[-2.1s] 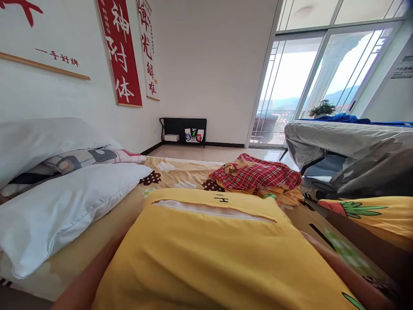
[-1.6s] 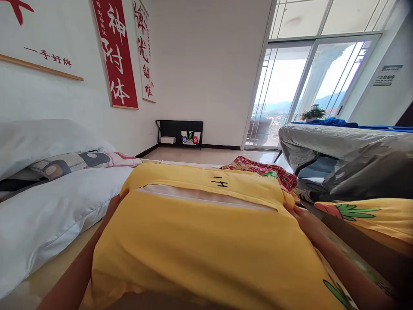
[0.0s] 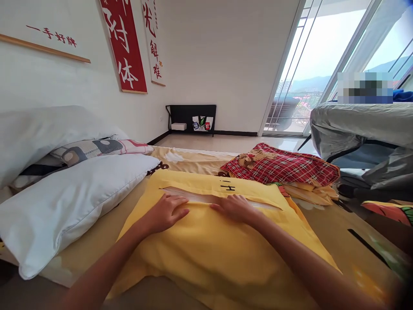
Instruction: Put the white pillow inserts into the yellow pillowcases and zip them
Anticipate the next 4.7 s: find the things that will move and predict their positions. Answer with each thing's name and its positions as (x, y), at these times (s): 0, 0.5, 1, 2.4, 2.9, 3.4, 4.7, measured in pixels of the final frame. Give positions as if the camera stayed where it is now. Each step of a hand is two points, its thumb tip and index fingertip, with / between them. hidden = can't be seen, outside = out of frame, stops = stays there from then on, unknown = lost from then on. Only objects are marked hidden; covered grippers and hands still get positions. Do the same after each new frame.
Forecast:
yellow pillowcase with white insert: (210, 234) (202, 233) (206, 230) (204, 234) (197, 235) (201, 237) (199, 233)
right hand: (210, 204)/(223, 211) (216, 195)/(225, 207) (242, 209)/(250, 215) (247, 191)/(252, 205) (230, 207)/(231, 208) (263, 195)/(257, 194) (280, 199)/(267, 190)

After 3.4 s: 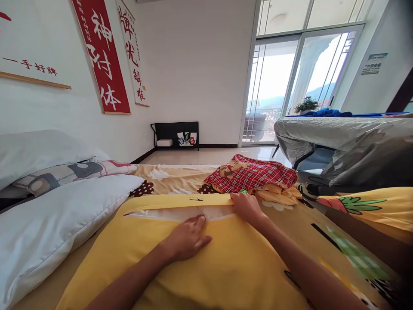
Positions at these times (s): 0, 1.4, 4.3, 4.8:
yellow pillowcase with white insert: (184, 254) (182, 251) (194, 243) (187, 247)
left hand: (210, 238)/(208, 221) (246, 206)/(249, 204) (259, 214)/(262, 202) (228, 197)/(233, 197)
right hand: (238, 203)/(234, 203) (252, 205)/(241, 198) (265, 207)/(253, 192) (262, 201)/(253, 192)

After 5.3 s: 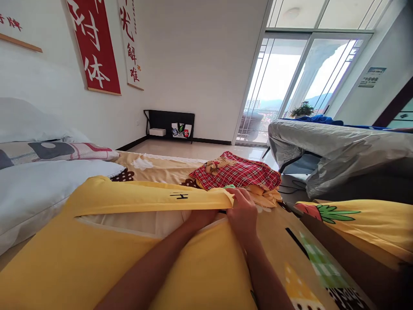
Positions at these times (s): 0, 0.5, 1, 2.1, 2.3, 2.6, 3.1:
left hand: (222, 201)/(227, 195) (221, 209)/(227, 201) (222, 212)/(224, 203) (219, 210)/(223, 197) (219, 210)/(222, 197) (219, 211)/(224, 198) (221, 215)/(225, 216)
right hand: (233, 207)/(224, 192) (225, 205)/(217, 200) (227, 212)/(219, 206) (225, 206)/(222, 204) (225, 207)/(222, 205) (223, 203)/(219, 198) (223, 203)/(217, 195)

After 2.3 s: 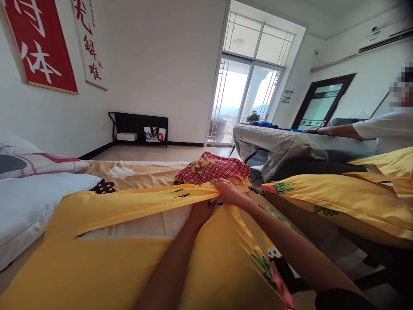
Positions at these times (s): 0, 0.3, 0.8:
left hand: (215, 200)/(215, 189) (215, 200)/(217, 190) (218, 204)/(221, 203)
right hand: (220, 196)/(218, 195) (219, 193)/(215, 189) (218, 193)/(212, 188)

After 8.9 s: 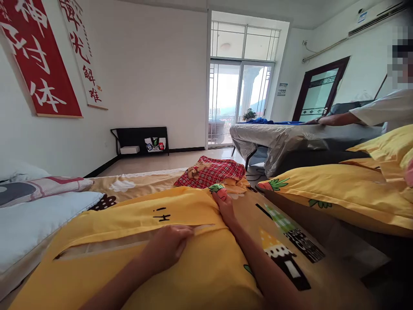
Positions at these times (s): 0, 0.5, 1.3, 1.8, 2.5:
yellow pillowcase with white insert: (139, 256) (145, 258) (143, 262) (98, 230) (134, 233)
right hand: (213, 192)/(214, 197) (222, 164)/(226, 169) (212, 138)/(223, 146) (227, 84)/(240, 101) (225, 18)/(218, 47)

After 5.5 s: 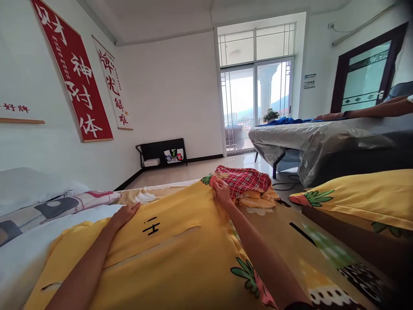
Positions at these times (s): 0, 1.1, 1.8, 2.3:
yellow pillowcase with white insert: (145, 258) (126, 261) (102, 282) (95, 289)
left hand: (141, 203)/(137, 212) (129, 206)/(125, 212) (117, 211)/(106, 227) (167, 277)/(173, 263)
right hand: (210, 182)/(211, 187) (237, 239)/(239, 246) (181, 263)/(183, 258) (217, 300)/(221, 295)

